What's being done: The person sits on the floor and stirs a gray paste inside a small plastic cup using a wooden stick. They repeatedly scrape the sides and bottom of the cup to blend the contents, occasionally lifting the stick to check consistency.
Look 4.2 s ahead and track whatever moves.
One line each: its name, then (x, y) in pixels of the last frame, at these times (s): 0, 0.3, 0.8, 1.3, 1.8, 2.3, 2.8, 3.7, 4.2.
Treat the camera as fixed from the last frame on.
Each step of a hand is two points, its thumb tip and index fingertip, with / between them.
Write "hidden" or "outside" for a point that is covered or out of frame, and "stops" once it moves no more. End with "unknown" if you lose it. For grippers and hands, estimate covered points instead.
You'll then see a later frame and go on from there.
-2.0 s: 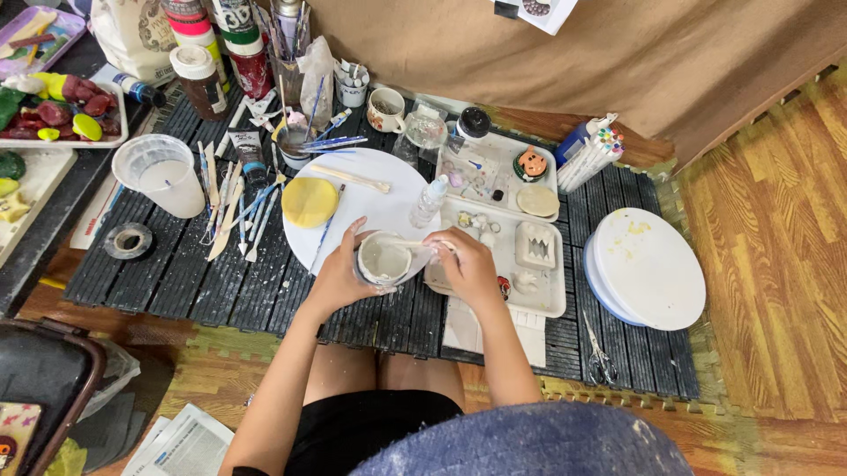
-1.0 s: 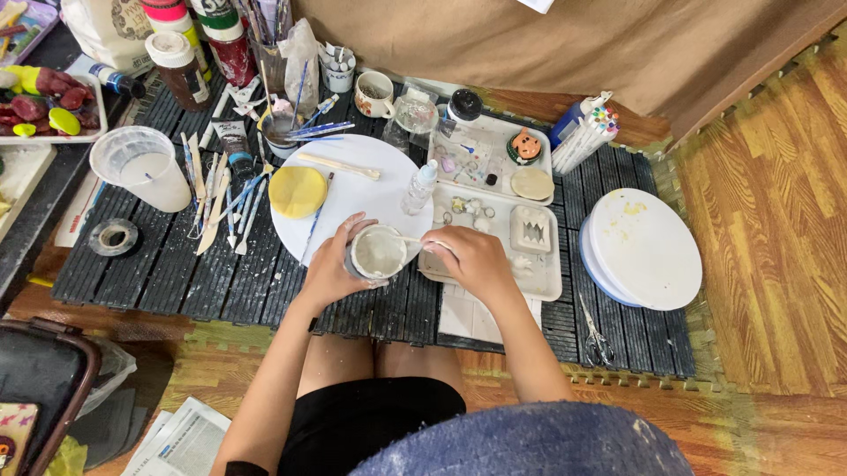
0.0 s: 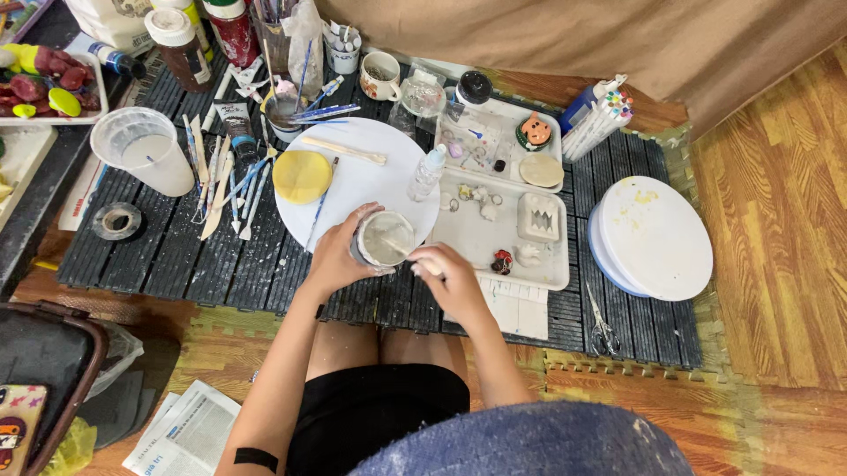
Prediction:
small plastic cup of gray paste: (385, 239) (384, 239) (386, 238) (382, 223) (379, 205) (375, 207) stops
wooden sculpting stick: (413, 257) (416, 247) (410, 232) (408, 220) (399, 217) (401, 220) (399, 203) (413, 214) (404, 219)
left hand: (393, 273)/(377, 205) (392, 271)/(373, 204) (393, 270)/(367, 195) (395, 250)/(358, 174) (388, 235)/(359, 169) (384, 237)/(358, 174) (381, 242)/(361, 178) stops
right hand: (420, 270)/(418, 261) (435, 246)/(426, 241) (418, 230)/(412, 227) (425, 205)/(415, 211) (416, 214)/(406, 219) (410, 214)/(405, 219) (411, 204)/(408, 206) (422, 207)/(418, 208) (425, 220)/(414, 219)

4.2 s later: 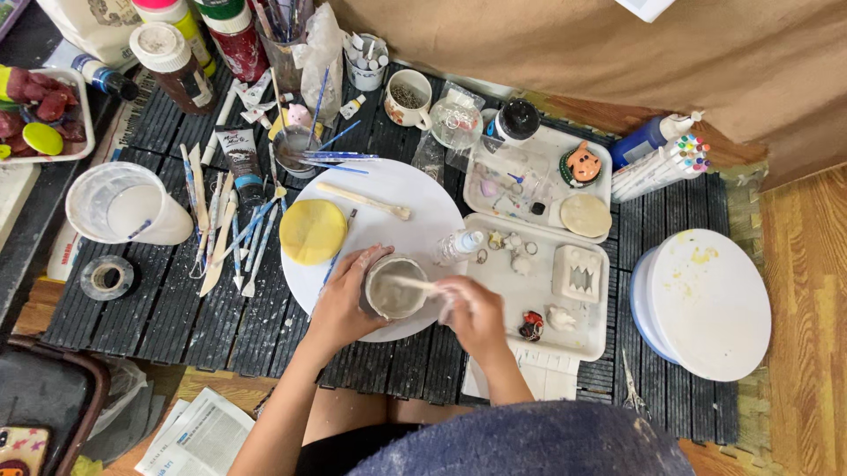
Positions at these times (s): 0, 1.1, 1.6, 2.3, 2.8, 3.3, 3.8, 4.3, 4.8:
wooden sculpting stick: (426, 286) (432, 298) (432, 286) (424, 293) (439, 306) (433, 292) (425, 307) (437, 286) (436, 288)
right hand: (451, 289)/(438, 285) (450, 292)/(435, 295) (451, 288)/(440, 289) (442, 297)/(433, 299) (458, 298)/(445, 302) (456, 294)/(442, 291) (448, 308)/(435, 309) (459, 293)/(449, 289) (467, 295)/(451, 290)

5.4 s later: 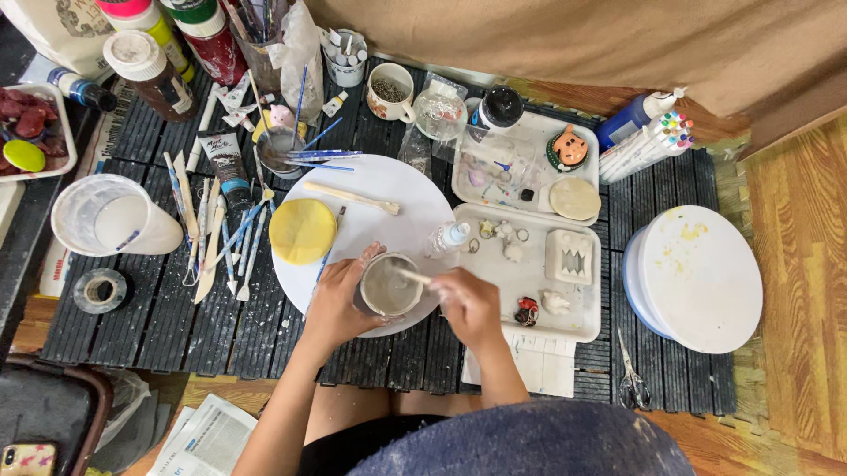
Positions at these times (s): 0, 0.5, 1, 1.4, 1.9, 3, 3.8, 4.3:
wooden sculpting stick: (426, 280) (430, 307) (439, 281) (464, 286) (470, 291) (469, 290) (492, 293) (528, 287)
left hand: (389, 321)/(376, 246) (392, 322)/(374, 244) (392, 322)/(374, 242) (389, 322)/(374, 240) (393, 321)/(373, 245) (395, 321)/(373, 246) (399, 327)/(371, 247) (403, 343)/(364, 247)
right hand: (445, 283)/(435, 286) (447, 300)/(434, 301) (468, 289)/(457, 284) (504, 281)/(489, 285) (510, 286)/(497, 286) (514, 289)/(499, 293) (539, 295)/(518, 298) (529, 311)/(531, 306)

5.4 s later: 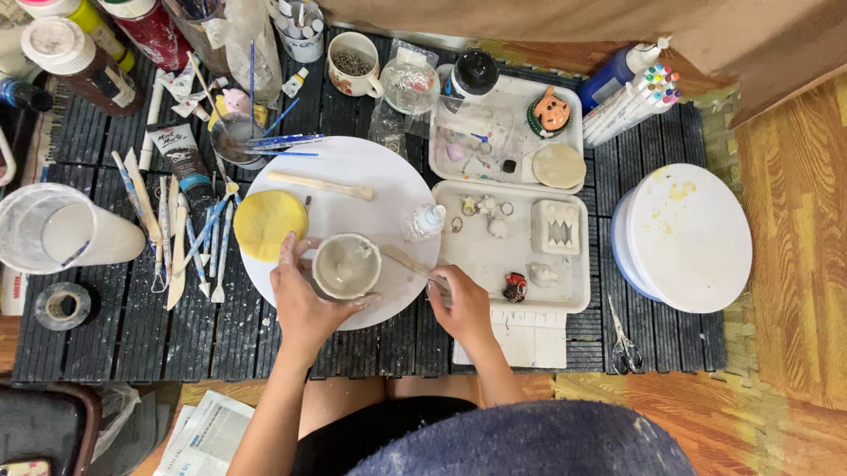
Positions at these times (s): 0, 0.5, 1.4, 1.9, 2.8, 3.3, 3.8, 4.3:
wooden sculpting stick: (320, 185) (321, 193) (312, 185) (318, 279) (351, 240) (385, 235) (420, 279) (361, 286)
left hand: (374, 298)/(291, 236) (316, 208)/(325, 173) (305, 195)/(307, 166) (311, 301)/(297, 274) (375, 291)/(289, 246) (373, 290)/(310, 248) (376, 300)/(314, 251) (363, 309)/(298, 256)
right hand: (432, 285)/(435, 275) (453, 284)/(455, 266) (451, 297)/(452, 281) (349, 306)/(347, 277) (359, 233)/(358, 228) (387, 231)/(395, 229) (422, 280)/(430, 282) (366, 295)/(364, 285)

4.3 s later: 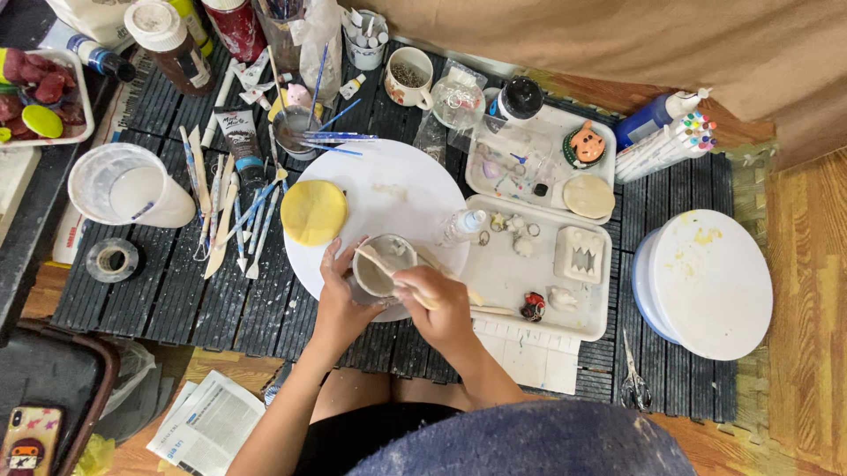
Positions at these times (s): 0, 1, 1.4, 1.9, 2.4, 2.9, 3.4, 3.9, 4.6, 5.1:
small plastic cup of gray paste: (384, 266) (384, 266) (386, 266) (385, 266) (387, 269) (391, 278) (392, 275) (395, 282) stops
wooden sculpting stick: (397, 278) (466, 291) (459, 302) (450, 317) (477, 285) (461, 265) (481, 285) (471, 270) (464, 282) (420, 294)
left hand: (390, 302)/(338, 242) (401, 300)/(337, 241) (399, 300)/(339, 239) (395, 302)/(344, 239) (399, 301)/(344, 241) (391, 305)/(355, 251) (390, 304)/(357, 252) (393, 305)/(367, 255) stops
right hand: (400, 287)/(401, 277) (481, 295)/(475, 288) (475, 307)/(466, 304) (471, 322)/(462, 319) (494, 294)/(494, 287) (489, 267)/(480, 268) (509, 287)/(496, 283) (502, 274)/(487, 273) (480, 296)/(465, 281) (430, 307)/(423, 299)

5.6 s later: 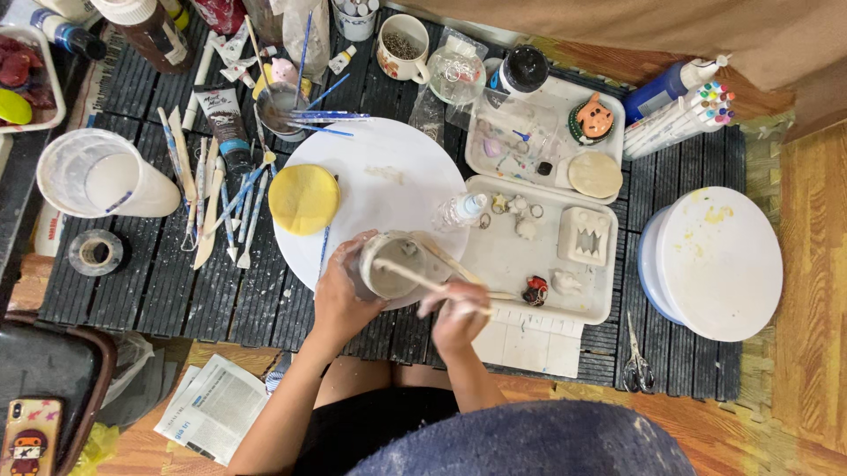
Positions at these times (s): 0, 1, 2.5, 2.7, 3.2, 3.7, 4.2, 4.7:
small plastic cup of gray paste: (392, 266) (373, 259) stops
wooden sculpting stick: (431, 286) (483, 271) (411, 273) (427, 260) (420, 267) (409, 251) (418, 260) (417, 262)
left hand: (396, 292)/(357, 241) (392, 289)/(336, 231) (388, 294)/(341, 237) stops
right hand: (463, 297)/(448, 285) (512, 288)/(497, 281) (423, 269)/(421, 272) (443, 264)/(440, 264) (429, 271)/(429, 270) (410, 254)/(412, 256) (418, 262)/(414, 268) (416, 261)/(412, 269)

